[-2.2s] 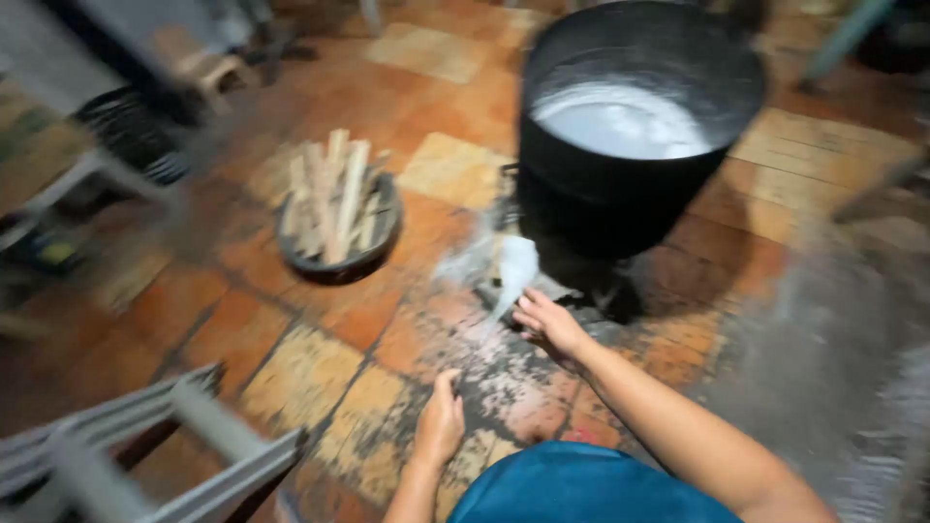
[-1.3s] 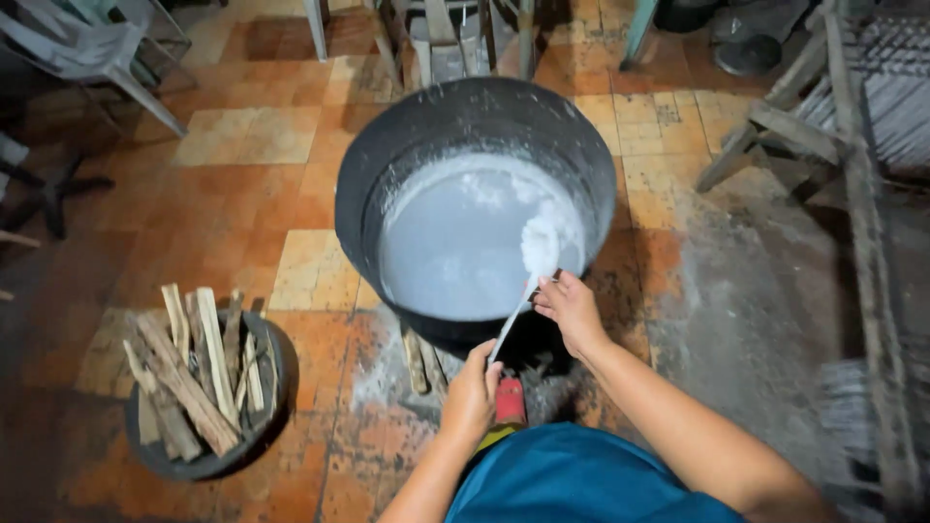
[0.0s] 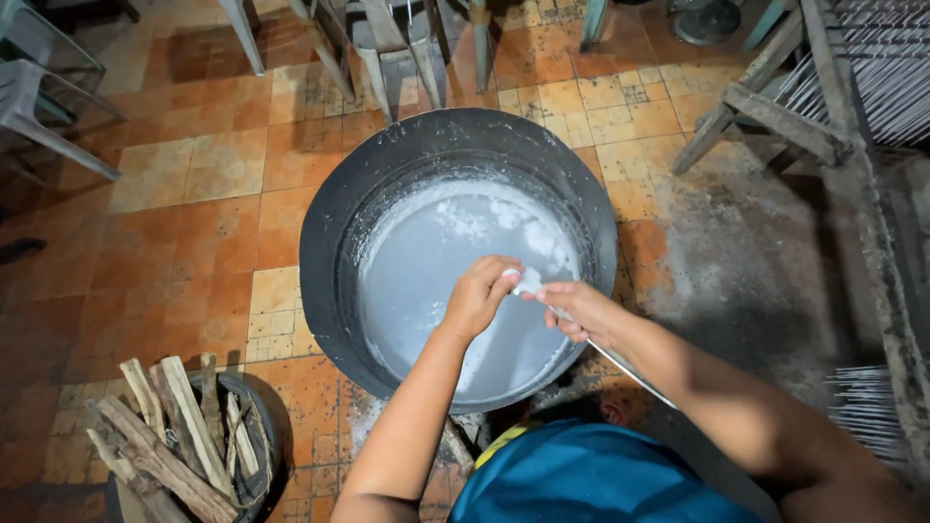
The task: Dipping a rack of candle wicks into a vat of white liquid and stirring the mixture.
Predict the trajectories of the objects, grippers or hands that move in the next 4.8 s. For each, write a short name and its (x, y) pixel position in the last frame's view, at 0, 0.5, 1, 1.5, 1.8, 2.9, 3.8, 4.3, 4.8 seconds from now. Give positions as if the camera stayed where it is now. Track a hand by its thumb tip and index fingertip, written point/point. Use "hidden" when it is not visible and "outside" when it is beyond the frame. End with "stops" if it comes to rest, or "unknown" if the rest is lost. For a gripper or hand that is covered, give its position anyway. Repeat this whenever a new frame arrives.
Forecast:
wax-coated slotted pasta spoon: (589, 337) (599, 334) (578, 249) (561, 243) (546, 238) (577, 233) (563, 263) (520, 247) (524, 250)
left hand: (518, 275)/(523, 272) (471, 275)/(473, 272) (530, 249)/(530, 214) (510, 217)/(517, 213) (494, 202)/(493, 199) (516, 234)/(510, 226) (492, 200)/(467, 196) (519, 218)/(515, 225) (515, 212)/(518, 220)
right hand: (536, 292)/(530, 293) (559, 295)/(551, 294) (533, 245)/(531, 245) (515, 238)/(516, 232) (513, 236)/(516, 228) (524, 248)/(523, 242) (554, 243)/(545, 238) (520, 247)/(516, 255) (527, 259)/(516, 261)

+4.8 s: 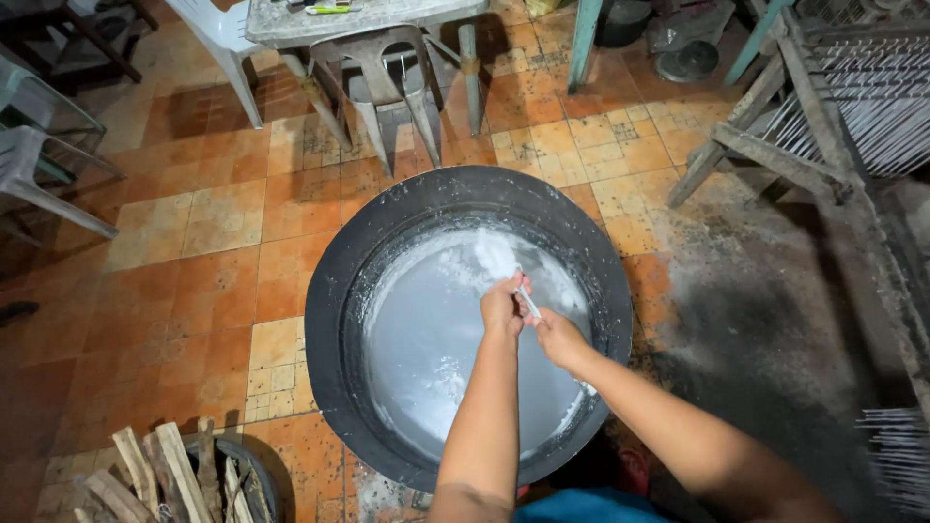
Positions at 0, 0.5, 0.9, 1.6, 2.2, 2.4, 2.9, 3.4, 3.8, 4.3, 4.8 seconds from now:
wax-coated slotted pasta spoon: (532, 309) (526, 313) (543, 292) (511, 314) (424, 326) (481, 394) (539, 328) (446, 310) (519, 370) (525, 402) (469, 391)
left hand: (520, 270)/(523, 278) (510, 265)/(499, 283) (476, 245)/(465, 260) (521, 343)/(527, 346) (413, 356)/(419, 337) (462, 405)/(473, 395) (538, 335)/(545, 330) (462, 352)/(463, 337) (519, 381)/(521, 374) (517, 423)/(524, 412) (457, 417)/(460, 407)
right hand: (536, 320)/(525, 322) (530, 327)/(519, 322) (538, 296)/(536, 298) (516, 315)/(514, 315) (600, 325)/(598, 288) (615, 323)/(614, 290) (623, 323)/(614, 292) (617, 321)/(609, 291) (611, 324)/(604, 293) (608, 325)/(600, 294) (603, 328)/(594, 297)

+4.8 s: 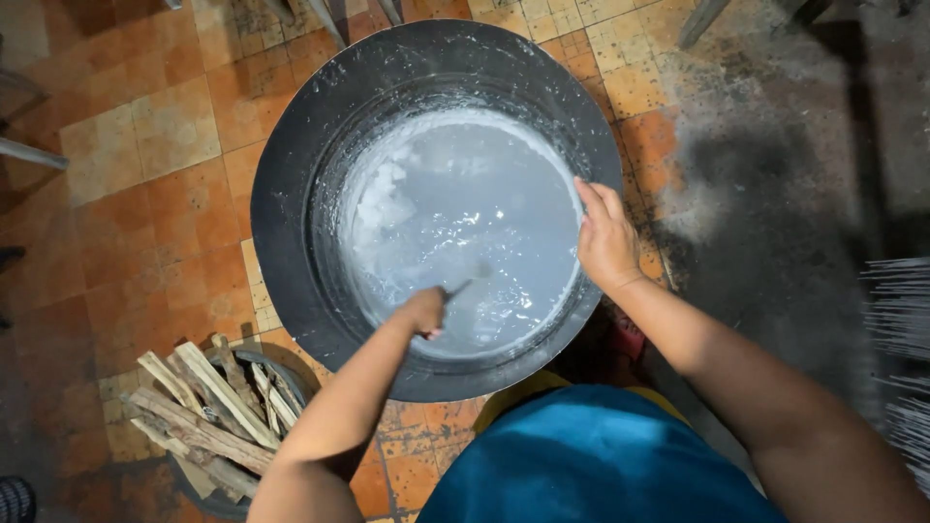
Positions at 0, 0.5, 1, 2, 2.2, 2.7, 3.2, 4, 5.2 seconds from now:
wax-coated slotted pasta spoon: (452, 293) (426, 328) (429, 343) (389, 185) (369, 235) (589, 355) outside outside (834, 421)
wooden rod with hanging candle wicks: hidden hidden hidden hidden hidden hidden hidden outside (469, 154)
left hand: (442, 320)/(445, 309) (411, 346)/(414, 340) (425, 347)/(430, 345) (390, 207)/(386, 183) (357, 261)/(358, 238) (555, 283)/(560, 294) outside outside (350, 328)/(353, 316)
right hand: (587, 216)/(575, 181) (580, 222)/(569, 188) (580, 222)/(569, 189) (581, 220)/(567, 192) (565, 238)/(558, 204) (651, 421)/(640, 400) outside outside (816, 493)/(800, 448)

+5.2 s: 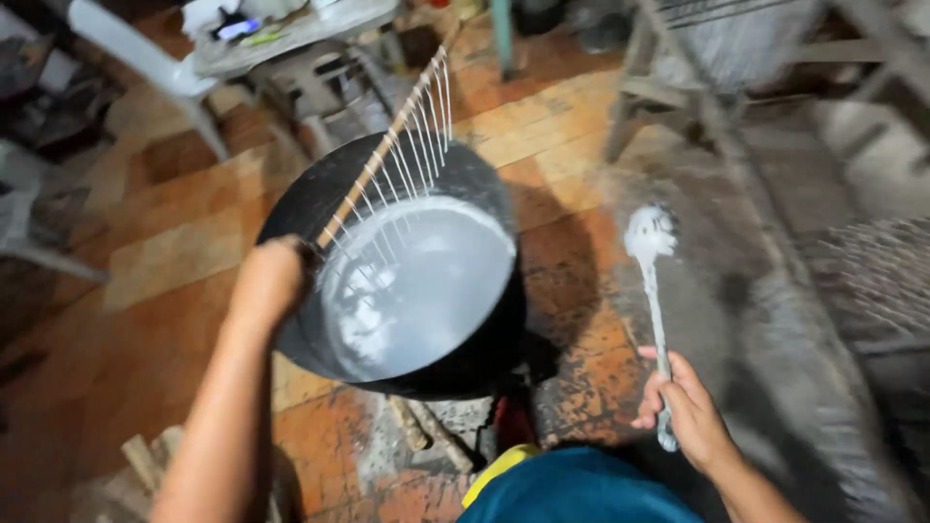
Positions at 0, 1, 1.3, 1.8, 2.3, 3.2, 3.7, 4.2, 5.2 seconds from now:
wax-coated slotted pasta spoon: (655, 320) (602, 244) (605, 249) (603, 255) (601, 247) (477, 52) (424, 4) outside (447, 17)
wooden rod with hanging candle wicks: (381, 153) (431, 268) (422, 271) (424, 278) (425, 273) (361, 158) (330, 148) (300, 148) (326, 156)
left hand: (302, 265)/(306, 262) (417, 355)/(412, 340) (419, 353)/(415, 343) (419, 340)/(421, 343) (425, 347)/(421, 342) (279, 299)/(273, 278) (216, 280)/(221, 275) (282, 161)/(273, 150) (324, 161)/(320, 155)
right hand: (658, 381)/(643, 351) (589, 301)/(585, 288) (590, 301)/(588, 289) (588, 306)/(587, 294) (590, 296)/(588, 283) (472, 66)/(464, 79) (424, 14)/(416, 36) (414, 9)/(406, 34) (437, 29)/(429, 53)

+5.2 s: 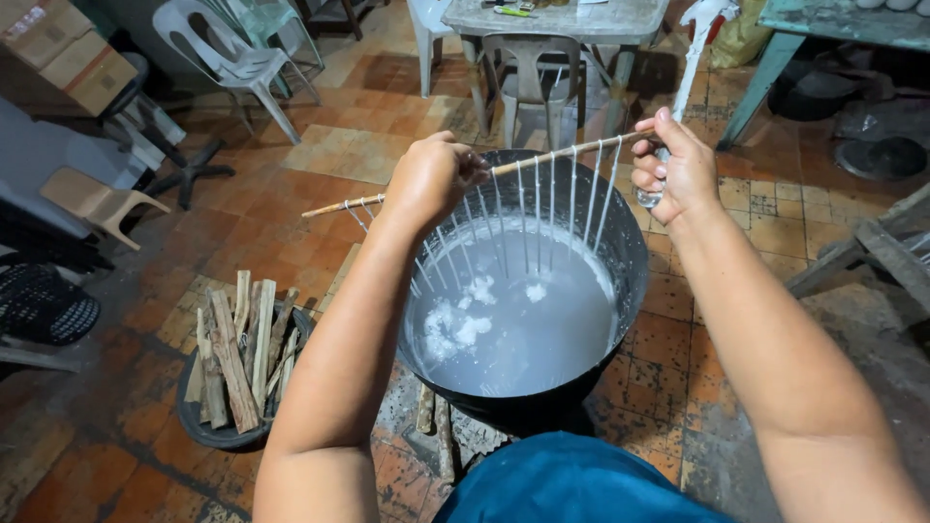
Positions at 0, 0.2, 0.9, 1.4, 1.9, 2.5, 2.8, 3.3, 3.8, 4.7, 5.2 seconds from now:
wax-coated slotted pasta spoon: (680, 102) (682, 102) (665, 112) (638, 137) (637, 216) (573, 333) (548, 336) (513, 277) (527, 342) (564, 322) (525, 259)
wooden rod with hanging candle wicks: (487, 173) (486, 174) (470, 183) (462, 208) (413, 163) (434, 166) (458, 169) (454, 164) (455, 171) stops
left hand: (482, 177)/(482, 170) (491, 173)/(493, 171) (463, 190)/(467, 185) (401, 233)/(402, 230) (376, 183)/(361, 180) (405, 178)/(400, 176) (414, 197)/(405, 196) (413, 199)/(407, 195) (409, 206)/(404, 203) stops
right hand: (662, 109)/(640, 125) (663, 112)/(641, 128) (646, 122)/(626, 137) (623, 145)/(609, 145) (657, 246)/(645, 226) (597, 329)/(580, 333) (565, 330)/(552, 335) (524, 285)/(514, 281) (536, 340)/(522, 347) (578, 314)/(565, 324) (540, 265)/(528, 263)

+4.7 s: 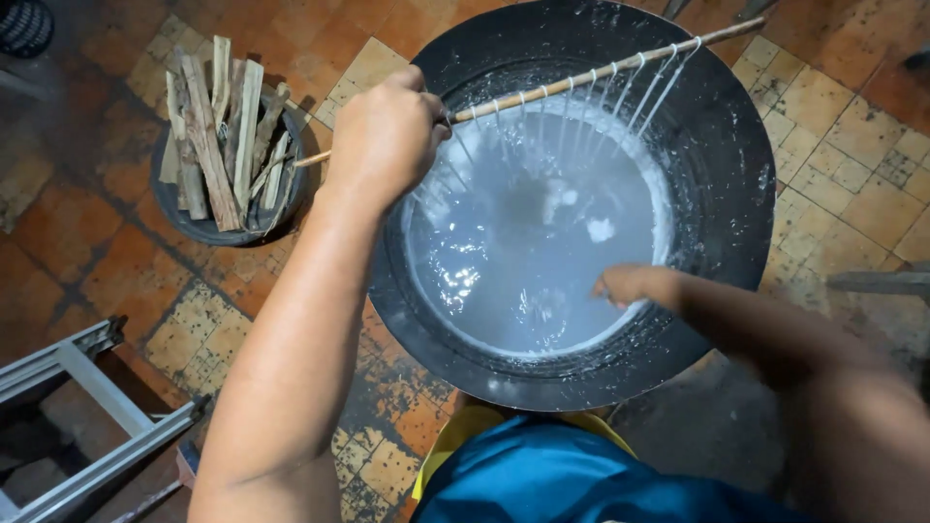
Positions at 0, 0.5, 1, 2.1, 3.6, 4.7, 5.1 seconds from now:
wax-coated slotted pasta spoon: (589, 295) (577, 203) (641, 255) (530, 243) (685, 338) (649, 280) (651, 208)
wooden rod with hanging candle wicks: (530, 96) (527, 95) (536, 114) (513, 138) (531, 230) (516, 99) (513, 108)
left hand: (449, 133)/(440, 118) (437, 137)/(436, 125) (446, 154)/(438, 142) (439, 173)/(426, 166) (500, 251)/(495, 253) (438, 138)/(438, 129) (429, 152)/(432, 143)
right hand: (610, 297)/(589, 295) (594, 223)/(579, 207) (654, 259)/(659, 270) (547, 256)/(529, 245) (751, 389)/(719, 361) (665, 281)/(671, 285) (658, 219)/(658, 225)

